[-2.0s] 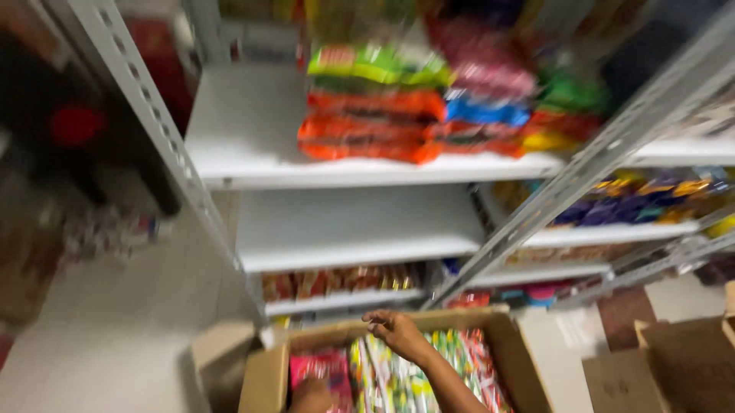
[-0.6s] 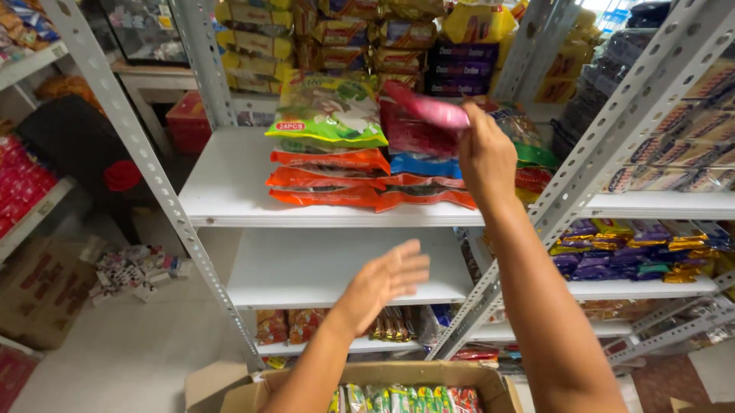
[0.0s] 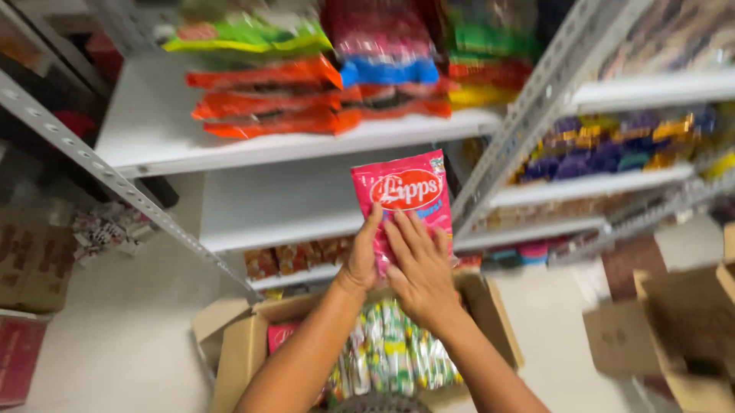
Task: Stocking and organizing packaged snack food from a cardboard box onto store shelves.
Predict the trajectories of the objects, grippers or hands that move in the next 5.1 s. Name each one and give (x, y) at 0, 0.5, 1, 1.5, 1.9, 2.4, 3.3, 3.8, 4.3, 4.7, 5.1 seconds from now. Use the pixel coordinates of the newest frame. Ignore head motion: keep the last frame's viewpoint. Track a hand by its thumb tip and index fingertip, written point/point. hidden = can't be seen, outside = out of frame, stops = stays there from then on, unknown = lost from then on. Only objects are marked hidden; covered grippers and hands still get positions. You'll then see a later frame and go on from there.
pink Lipps candy bag: (404, 204) (398, 245) (406, 252) (384, 287) (356, 288) (363, 337) (417, 385) (352, 379) (389, 367) (469, 347) (466, 338)
left hand: (374, 208)/(413, 206) (361, 242)/(393, 228) (379, 247)/(361, 224) (354, 264)/(384, 245) (320, 302)/(345, 281) (357, 340)/(370, 330) (403, 398)/(396, 384) (339, 401)/(327, 389) (377, 384)/(365, 371) (455, 367)/(445, 355) (455, 359)/(442, 346)
right hand: (391, 271)/(391, 227) (372, 254)/(381, 219) (414, 255)/(416, 241) (359, 256)/(372, 226) (326, 337)/(340, 292) (353, 356)/(368, 317) (428, 371)/(429, 369) (379, 375)/(376, 364) (407, 364)/(409, 364) (490, 342)/(493, 332) (471, 350)/(484, 327)

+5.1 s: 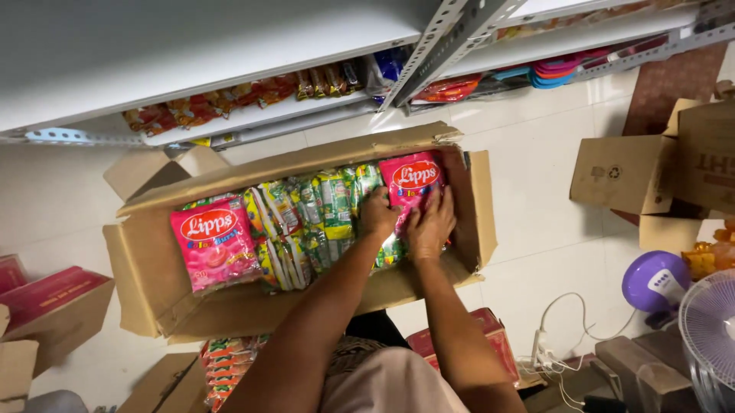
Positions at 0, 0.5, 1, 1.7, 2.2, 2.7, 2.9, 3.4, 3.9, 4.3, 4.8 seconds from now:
pink Lipps candy bag: (416, 189) (422, 194) (410, 169) stops
pink Lipps candy bag: hidden hidden hidden hidden hidden hidden hidden (66, 233) (179, 216) outside (122, 273)
left hand: (400, 207)/(389, 190) (397, 218)/(386, 204) (309, 223)/(310, 221) (156, 172)/(178, 121) unknown
right hand: (417, 208)/(439, 184) (412, 230)/(419, 199) (359, 209)/(354, 190) unknown

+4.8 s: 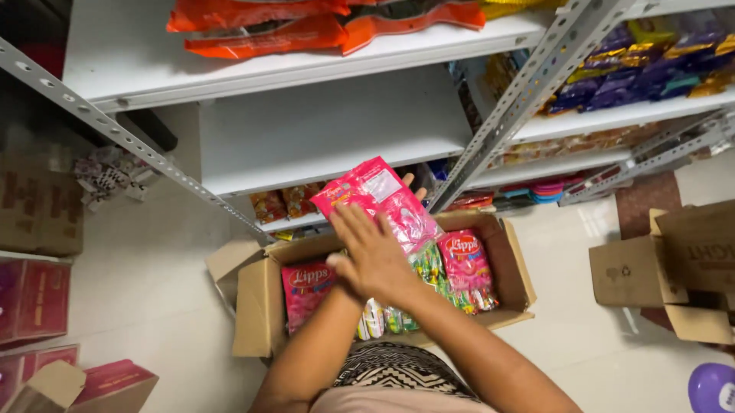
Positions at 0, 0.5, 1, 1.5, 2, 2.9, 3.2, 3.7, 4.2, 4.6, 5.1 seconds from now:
pink Lipps candy bag: (379, 210) (383, 191) (416, 253) (455, 270) (470, 267) (483, 266) (477, 272) (469, 260) stops
left hand: (363, 194)/(393, 172) (371, 198)/(407, 183) (388, 232)/(407, 236) (436, 270)/(433, 265) (451, 281)/(446, 267) (461, 285)/(449, 274) (450, 298)/(439, 287) (419, 253)/(420, 258) (362, 245)/(367, 242) (358, 244)/(361, 237) (369, 156)/(385, 138)
right hand: (328, 259)/(335, 211) (365, 224)/(378, 182) (423, 253)/(422, 240) (474, 267)/(473, 259) (494, 261)/(493, 253) (474, 277)/(481, 252) (468, 284)/(476, 257) (468, 243)/(465, 233) outside outside outside

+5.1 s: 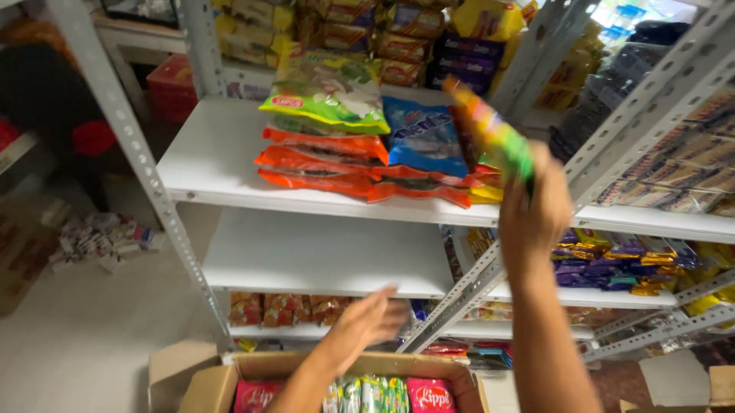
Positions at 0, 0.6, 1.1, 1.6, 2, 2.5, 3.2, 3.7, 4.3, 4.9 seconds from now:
orange and green Mentos bag: (490, 130) (378, 301) (360, 302) (357, 294) (340, 345) (315, 362) (382, 393) outside outside (414, 385)
left hand: (383, 301)/(396, 288) (357, 305)/(382, 299) (336, 299)/(366, 294) (347, 296)/(358, 287) (350, 310)/(377, 297) (332, 344)/(347, 331) (347, 377)/(358, 383) outside outside outside/(394, 392)
right hand: (521, 166)/(531, 146) (373, 294)/(385, 256) (374, 318)/(394, 285) (368, 340)/(368, 315) (348, 303)/(361, 271) (321, 349)/(333, 335) (385, 395)/(383, 382) outside outside outside/(425, 408)

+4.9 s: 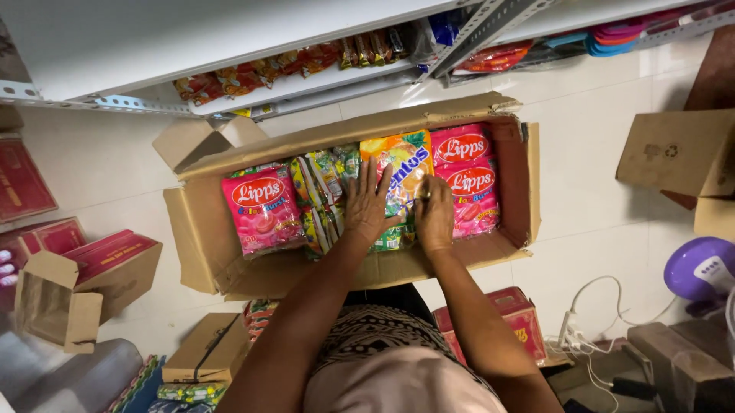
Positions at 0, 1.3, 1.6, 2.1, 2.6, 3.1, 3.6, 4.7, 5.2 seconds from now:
orange and green Mentos bag: (399, 181) (371, 320) stops
orange and green Mentos bag: hidden hidden hidden hidden hidden (334, 107) (367, 143) (318, 117) (325, 180)
left hand: (402, 221)/(389, 164) (363, 198)/(359, 195) (339, 172)/(338, 167) (341, 154)/(344, 142) (343, 135)/(346, 110) (73, 169)/(358, 4) (307, 142)/(370, 118) (297, 99)/(351, 94) (283, 142)/(340, 96)
right hand: (419, 202)/(431, 174) (438, 104)/(424, 81) unknown

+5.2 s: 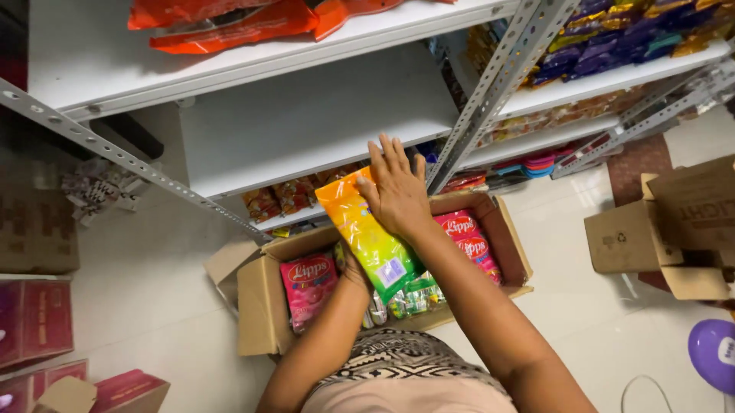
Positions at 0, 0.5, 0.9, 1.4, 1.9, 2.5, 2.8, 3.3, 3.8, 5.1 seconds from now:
orange and green Mentos bag: (370, 233) (373, 243) (345, 207) (382, 196) (359, 223) (394, 223) (409, 236) (413, 230) (373, 257) (392, 221)
left hand: (350, 202)/(379, 181) (354, 208)/(384, 188) (322, 201)/(356, 177) (332, 191)/(345, 178) (333, 209)/(353, 186) (354, 209)/(392, 203) (388, 223)/(416, 224) (395, 227)/(409, 225) (359, 239)/(378, 236) (381, 254)/(380, 242)
right hand: (355, 184)/(368, 146) (351, 191)/(366, 156) (335, 290)/(325, 263) (392, 187)/(391, 172) (366, 227)/(365, 193) (370, 240)/(368, 204) (396, 237)/(399, 209) (438, 228)/(430, 222) (377, 259)/(385, 232) (418, 227)/(412, 220)

